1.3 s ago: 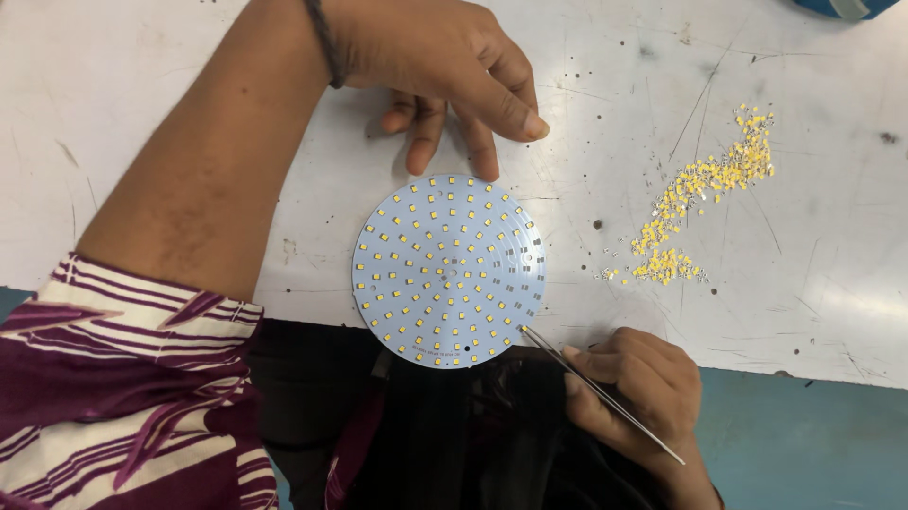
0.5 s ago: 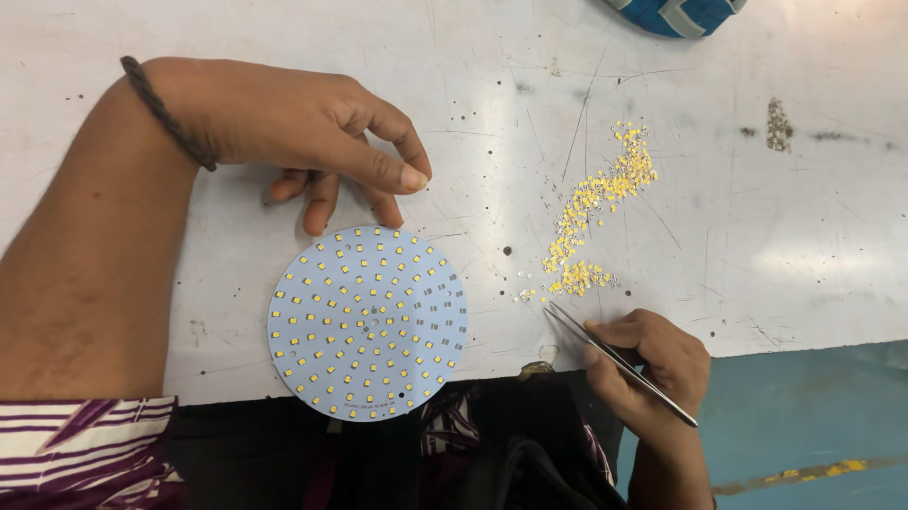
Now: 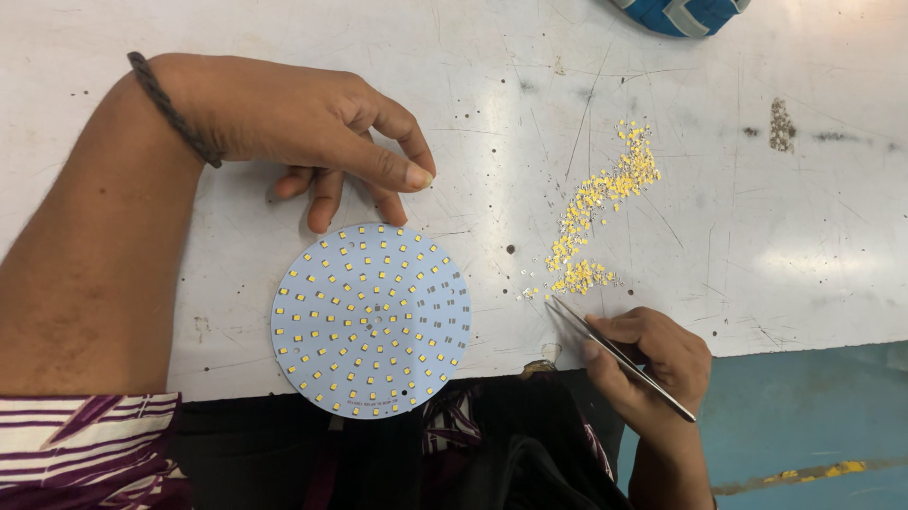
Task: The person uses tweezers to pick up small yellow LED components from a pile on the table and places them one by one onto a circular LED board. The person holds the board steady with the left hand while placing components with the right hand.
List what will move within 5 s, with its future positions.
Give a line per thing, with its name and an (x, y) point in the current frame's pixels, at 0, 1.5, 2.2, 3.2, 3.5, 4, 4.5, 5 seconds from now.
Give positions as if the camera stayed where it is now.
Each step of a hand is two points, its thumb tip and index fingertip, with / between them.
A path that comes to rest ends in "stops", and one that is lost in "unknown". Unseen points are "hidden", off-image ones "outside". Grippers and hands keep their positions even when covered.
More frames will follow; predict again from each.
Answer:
metal tweezers: (621, 360) (653, 343) (625, 366) (622, 363) (549, 391) (504, 389) (581, 360) (592, 345)
round white LED board: (370, 320) (375, 328) (378, 330) (379, 333) (361, 339) (360, 340) (349, 332) (359, 327)
small yellow LED chip: hidden hidden (549, 306) (545, 303) (458, 348) (418, 352) hidden hidden
left hand: (419, 189)/(409, 180) (443, 207)/(431, 193) (443, 208)/(431, 193) (441, 211)/(434, 198) (438, 231)/(428, 216) (435, 235)/(420, 218) (428, 219)/(428, 211) (435, 215)/(430, 206)
right hand: (586, 337)/(600, 330) (628, 308)/(638, 301) (590, 342)/(604, 342) (587, 340)/(597, 331) (510, 380)/(516, 362) (461, 382)/(475, 365) (543, 338)/(549, 327) (559, 321)/(574, 315)

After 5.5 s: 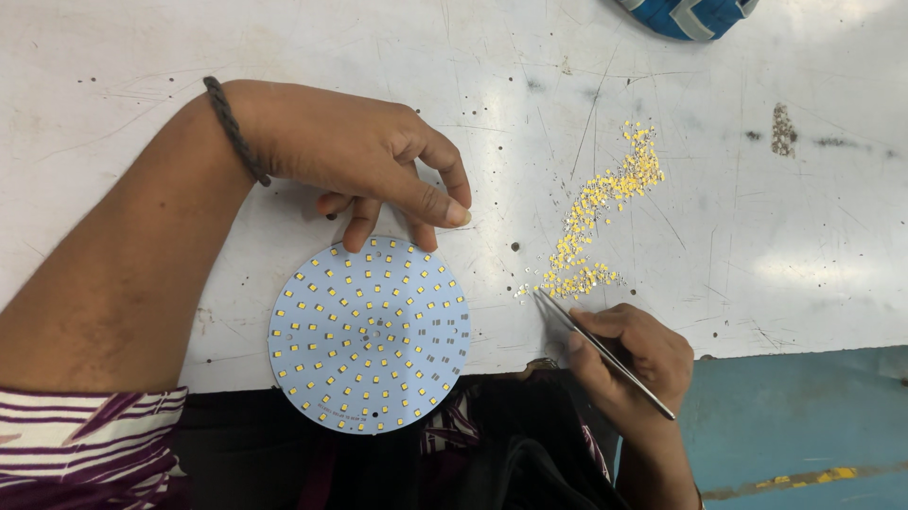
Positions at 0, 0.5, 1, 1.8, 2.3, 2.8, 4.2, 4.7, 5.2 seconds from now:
metal tweezers: (606, 354) (617, 380) (609, 371) (610, 367) (523, 349) (513, 353) (586, 354) (520, 416) (524, 402)
small yellow LED chip: hidden hidden hidden (536, 302) (427, 332) (419, 338) hidden hidden hidden
small yellow LED chip: hidden hidden hidden hidden hidden hidden (512, 299) (433, 367) (437, 359)
left hand: (449, 225)/(444, 214) (449, 226)/(442, 211) (446, 230)/(440, 216) (450, 234)/(444, 218) (442, 238)/(426, 228) (444, 238)/(428, 223) (447, 233)/(439, 217) (447, 236)/(429, 223) (442, 234)/(426, 215)
right hand: (571, 328)/(586, 326) (580, 348)/(593, 346) (576, 342)/(589, 338) (578, 340)/(587, 331) (485, 357)/(486, 334) (485, 364)/(480, 341) (551, 340)/(565, 326) (482, 399)/(492, 384) (483, 393)/(497, 376)

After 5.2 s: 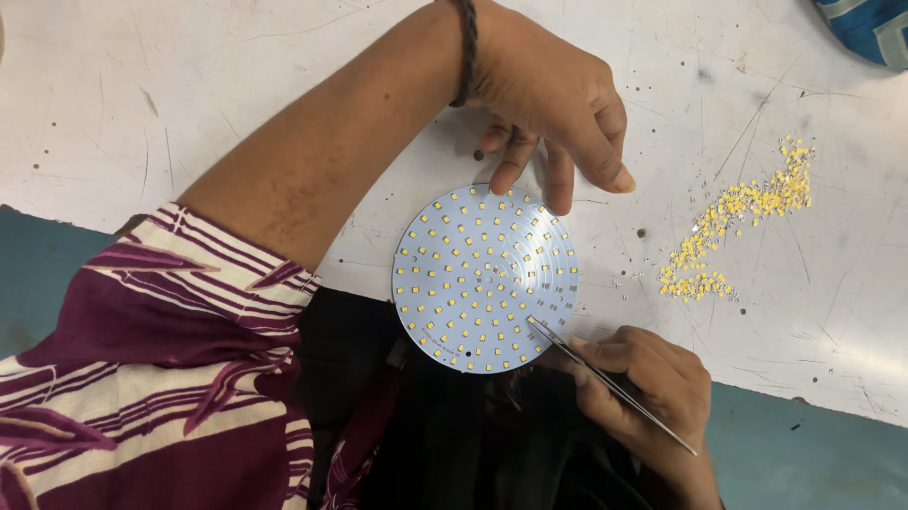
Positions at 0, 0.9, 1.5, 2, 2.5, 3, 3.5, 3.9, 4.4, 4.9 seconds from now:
metal tweezers: (613, 387) (629, 389) (625, 387) (625, 390) (600, 390) (601, 390) (601, 389) (602, 389) (604, 392) (666, 386)
right hand: (570, 365)/(589, 354) (586, 367)/(602, 354) (583, 364)/(603, 355) (584, 366)/(597, 353) (562, 362)/(586, 354) (562, 360)/(589, 355) (564, 364)/(587, 355) (563, 365)/(585, 352) (564, 367)/(583, 354) (634, 354)/(647, 351)

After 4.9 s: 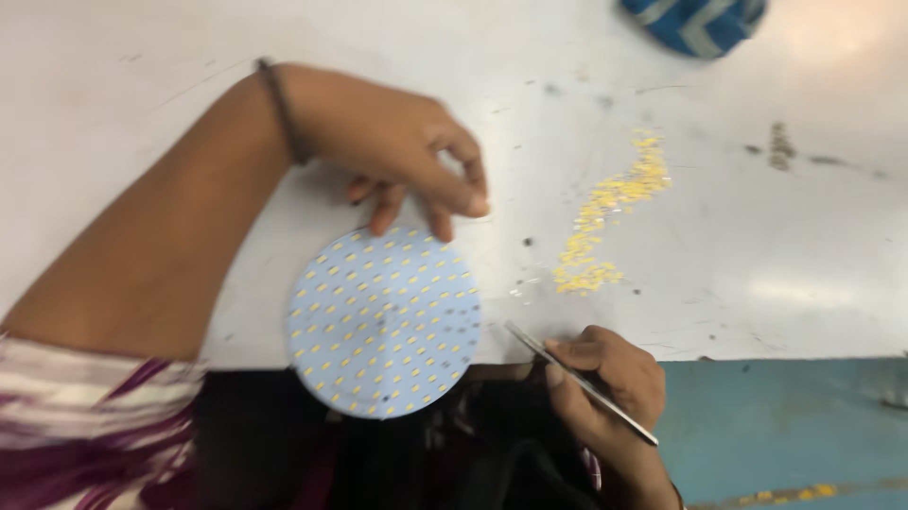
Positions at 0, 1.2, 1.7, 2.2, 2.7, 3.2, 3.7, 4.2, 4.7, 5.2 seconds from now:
metal tweezers: (583, 384) (576, 414) (521, 423) (663, 353) (618, 366) (603, 375) (600, 375) (596, 373) (587, 374) (584, 370)
round white LED board: (383, 323) (389, 325) (387, 322) (384, 318) (389, 313) (394, 312) (396, 310) (394, 312) (392, 313) (385, 314)
small yellow LED chip: hidden (502, 353) (452, 365) hidden hidden hidden hidden hidden hidden hidden
small yellow LED chip: hidden hidden hidden hidden hidden (532, 307) (532, 307) (526, 310) (520, 313) (514, 314)
right hand: (549, 361)/(560, 355) (540, 383)/(558, 379) (485, 399)/(502, 390) (632, 322)/(638, 321) (592, 338)/(610, 338) (569, 350)/(585, 344) (565, 355)/(578, 344) (557, 351)/(574, 342) (554, 355)/(568, 338) (551, 349)/(567, 340)

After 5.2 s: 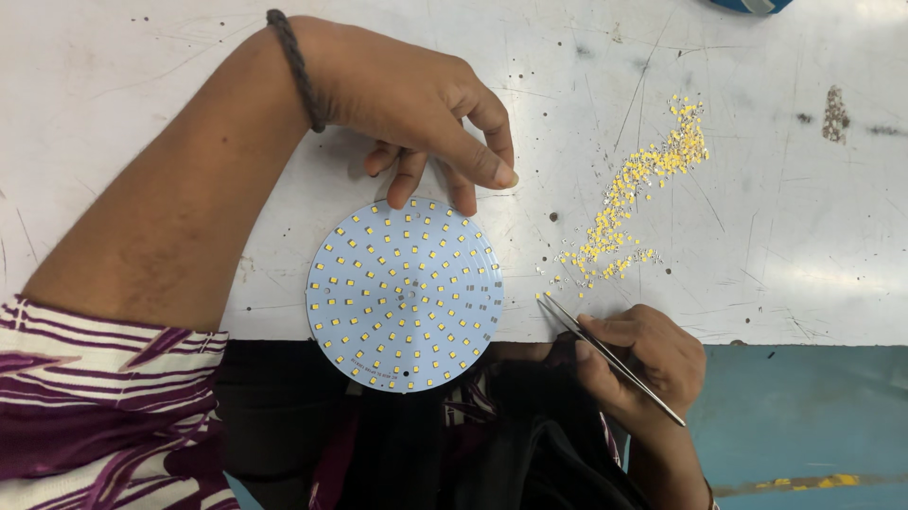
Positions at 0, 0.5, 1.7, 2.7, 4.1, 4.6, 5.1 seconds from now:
metal tweezers: (611, 360) (577, 389) (626, 353) (621, 354) (672, 344) (667, 343) (660, 347)
small yellow LED chip: (539, 297) (502, 329) hidden hidden hidden hidden hidden
left hand: (495, 189)/(482, 176) (497, 183)/(479, 162) (504, 172)/(493, 165) (498, 183)/(489, 172) (499, 168)/(494, 161) (504, 178)/(496, 166) (505, 190)/(494, 175)
right hand: (576, 336)/(594, 327) (544, 361)/(561, 355) (591, 330)/(610, 316) (576, 334)/(590, 321) (634, 327)/(646, 314) (625, 322)/(639, 314) (624, 322)/(637, 314)

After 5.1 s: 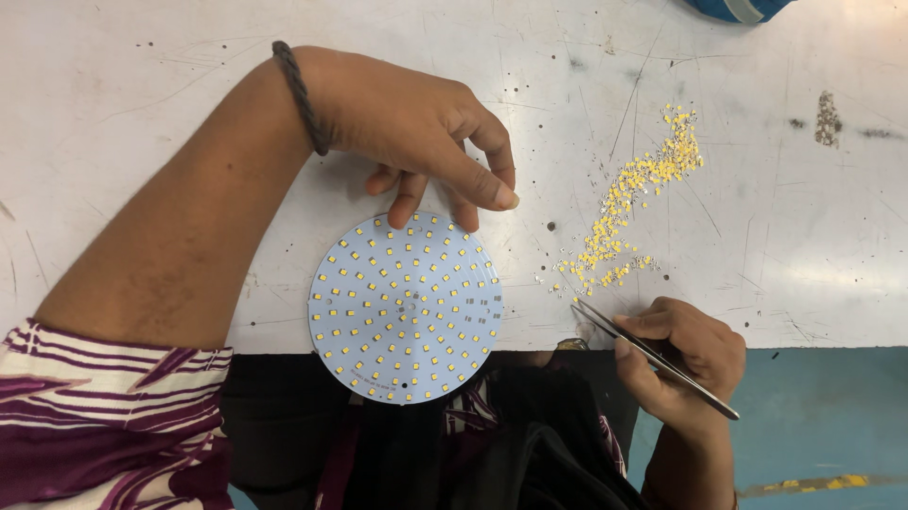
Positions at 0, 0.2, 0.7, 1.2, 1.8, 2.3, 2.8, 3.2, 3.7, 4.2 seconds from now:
metal tweezers: (655, 360) (649, 354) (556, 364) (596, 358) (628, 338) (633, 342) (637, 342) (718, 297) (589, 354) (548, 346)
small yellow LED chip: (575, 300) (568, 297) (463, 330) hidden hidden hidden hidden hidden hidden hidden
small yellow LED chip: hidden hidden hidden hidden hidden hidden (560, 274) (531, 296) (495, 323) (459, 318)
left hand: (494, 210)/(484, 193) (494, 212)/(484, 196) (497, 237)/(476, 219) (501, 225)/(479, 206) (501, 220)/(488, 206) (501, 219)/(490, 206) (500, 224)/(490, 208) (529, 225)/(507, 206) (512, 237)/(495, 220) (508, 237)/(492, 220)
right hand: (619, 335)/(632, 327) (615, 332)/(626, 323) (516, 361)/(523, 341) (553, 333)/(562, 317) (601, 312)/(611, 303) (598, 314)/(611, 305) (608, 322)/(613, 312) (751, 307)/(727, 314) (550, 346)/(557, 330) (505, 351)/(512, 327)

